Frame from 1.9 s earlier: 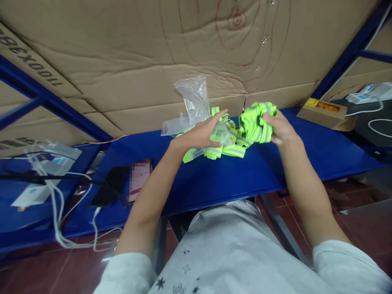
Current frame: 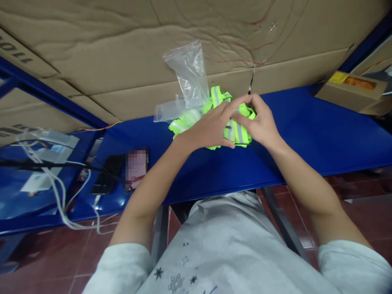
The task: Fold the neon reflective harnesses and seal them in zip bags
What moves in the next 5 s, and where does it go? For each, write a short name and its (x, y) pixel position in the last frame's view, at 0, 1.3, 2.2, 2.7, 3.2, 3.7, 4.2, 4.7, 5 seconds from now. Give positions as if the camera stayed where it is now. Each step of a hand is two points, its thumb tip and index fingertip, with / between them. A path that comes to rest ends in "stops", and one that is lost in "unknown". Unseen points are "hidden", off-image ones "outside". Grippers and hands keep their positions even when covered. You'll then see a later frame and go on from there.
neon reflective harness: (239, 118) (232, 106) (227, 111) (224, 112) (222, 120) (222, 128) (221, 119) (221, 123) (221, 118)
left hand: (235, 146)/(249, 97) (237, 132)/(236, 67) (229, 122)/(246, 69) (228, 131)/(231, 82) (225, 140)/(229, 88) (225, 138)/(234, 97) (228, 128)/(231, 85) (222, 137)/(231, 98) (220, 129)/(231, 102)
right hand: (231, 113)/(239, 107) (234, 119)/(236, 97) (226, 124)/(229, 109) (223, 127)/(231, 91) (222, 131)/(225, 116) (222, 130)/(215, 125) (226, 118)/(219, 116) (224, 116)/(222, 115) (225, 116)/(220, 118)

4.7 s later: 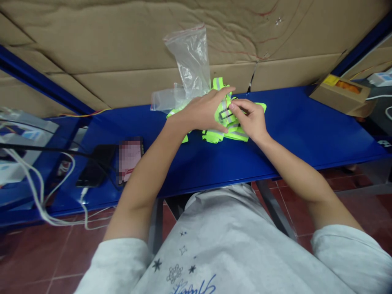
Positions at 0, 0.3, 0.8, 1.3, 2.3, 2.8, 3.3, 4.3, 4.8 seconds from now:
neon reflective harness: (224, 114) (224, 109) (219, 123) (212, 139) (208, 152) (216, 147) (212, 139) (206, 140) (204, 145)
clear zip bag: (221, 115) (222, 111) (218, 123) (213, 136) (208, 150) (217, 143) (211, 135) (207, 136) (205, 140)
left hand: (224, 129)/(236, 90) (222, 121)/(234, 94) (231, 124)/(245, 100) (224, 123)/(226, 103) (222, 128)/(225, 121) (226, 145)/(224, 116) (217, 130)/(219, 115) (202, 109)/(206, 117) (218, 127)/(217, 124)
right hand: (229, 106)/(226, 106) (232, 105)/(224, 109) (226, 114)/(228, 127) (228, 115)/(222, 113) (217, 139)/(217, 136) (229, 119)/(224, 115) (225, 121)/(222, 116) (220, 135)/(219, 128) (219, 144)/(227, 144)

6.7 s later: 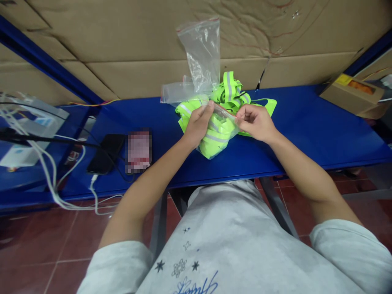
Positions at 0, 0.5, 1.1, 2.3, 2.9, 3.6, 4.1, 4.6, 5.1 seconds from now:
neon reflective harness: (217, 136) (219, 138) (220, 139) (222, 141) stops
clear zip bag: (217, 131) (220, 133) (222, 135) (223, 137) (225, 139) (227, 142) (226, 142) (227, 142) (224, 140)
left hand: (213, 100)/(222, 111) (211, 100)/(224, 114) (219, 104)/(227, 117) (221, 108)/(219, 112) (226, 112)/(226, 115) (231, 115)/(230, 121) (231, 116)/(230, 123) (233, 119)/(229, 125) (232, 119)/(227, 121)

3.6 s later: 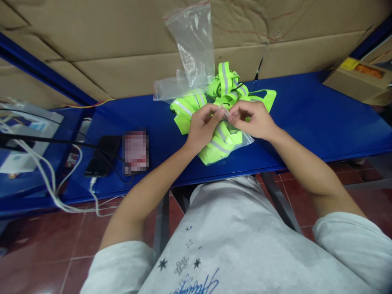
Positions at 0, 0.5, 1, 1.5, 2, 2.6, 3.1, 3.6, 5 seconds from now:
left hand: (226, 110)/(226, 116) (227, 110)/(227, 117) (228, 113)/(226, 120) (228, 114)/(223, 116) (226, 113)/(223, 113) (228, 118)/(227, 119) (227, 119)/(228, 121) (230, 120)/(226, 122) (226, 112)/(220, 117)
right hand: (227, 120)/(230, 120) (226, 121)/(230, 121) (227, 123)/(233, 123) (226, 122)/(231, 120) (228, 121)/(231, 118) (229, 125)/(230, 124) (231, 125)/(230, 126) (228, 128)/(234, 128) (233, 131)/(236, 125)

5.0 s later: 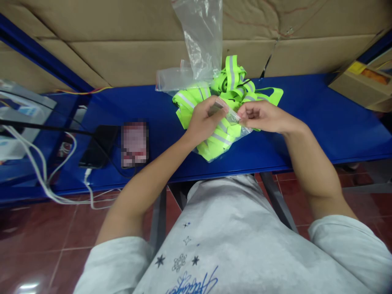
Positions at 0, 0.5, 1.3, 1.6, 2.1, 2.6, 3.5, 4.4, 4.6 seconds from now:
left hand: (233, 108)/(226, 112) (230, 103)/(222, 110) (231, 107)/(222, 109) (229, 112)/(225, 110) (224, 114)/(225, 113) (226, 108)/(221, 110) (225, 105)/(221, 109) (227, 112)/(225, 113) (230, 113)/(226, 115)
right hand: (238, 129)/(242, 123) (240, 127)/(245, 123) (234, 124)/(239, 120) (235, 122)/(238, 120) (237, 124)/(234, 121) (241, 125)/(240, 121) (243, 122)/(244, 119) stops

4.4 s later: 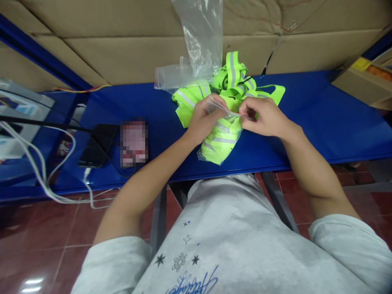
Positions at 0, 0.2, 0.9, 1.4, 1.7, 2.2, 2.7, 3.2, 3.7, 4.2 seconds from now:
neon reflective harness: (220, 140) (221, 141) (221, 143) (222, 145) (222, 146) (223, 147) (226, 147) (240, 133) (310, 85) (308, 92)
clear zip bag: (220, 134) (221, 135) (221, 137) (222, 139) (222, 140) (223, 143) (226, 144) (242, 126) (319, 78) (314, 90)
left hand: (228, 111)/(226, 112) (231, 112)/(227, 113) (231, 115)/(229, 116) (232, 118)/(231, 117) (231, 118)/(230, 114) (230, 110)/(236, 103) (238, 112)/(243, 100) (247, 127)/(246, 110) (187, 89)/(179, 71) (194, 98)/(189, 91)
right hand: (245, 122)/(245, 119) (244, 123)/(245, 120) (242, 125)/(243, 121) (240, 126)/(239, 122) (239, 126)/(239, 122) (239, 126)/(241, 123) (236, 124)/(242, 122) (259, 105)/(263, 105) (356, 69)/(359, 58) (331, 90)/(337, 87)

